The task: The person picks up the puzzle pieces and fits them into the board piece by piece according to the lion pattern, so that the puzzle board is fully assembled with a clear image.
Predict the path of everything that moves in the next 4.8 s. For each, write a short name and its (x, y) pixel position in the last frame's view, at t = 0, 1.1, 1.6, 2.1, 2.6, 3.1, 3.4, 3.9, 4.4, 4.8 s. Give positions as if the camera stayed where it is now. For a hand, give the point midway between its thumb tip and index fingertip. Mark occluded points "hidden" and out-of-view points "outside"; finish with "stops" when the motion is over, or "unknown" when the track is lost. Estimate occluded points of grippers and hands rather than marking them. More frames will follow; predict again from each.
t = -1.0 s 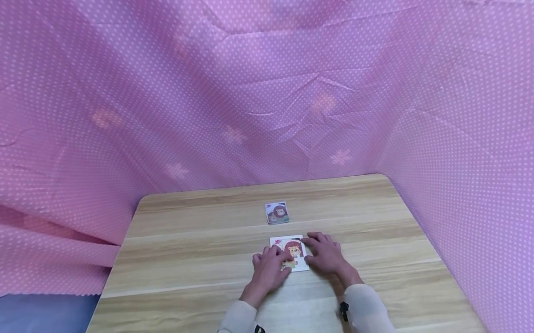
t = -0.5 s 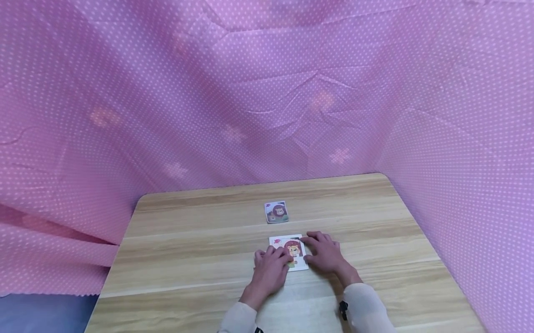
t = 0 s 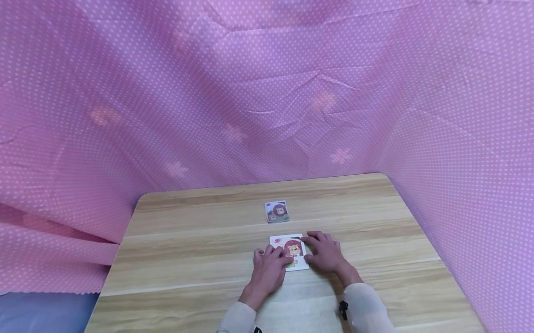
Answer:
green and yellow puzzle piece: hidden hidden (257, 266) (257, 266) (257, 266) (256, 263) (261, 260) (275, 258) (287, 255) (294, 252)
left hand: (286, 260) (274, 259) (261, 263) (256, 265) (255, 266) (252, 259) (256, 255) (271, 252) (282, 248) (289, 247)

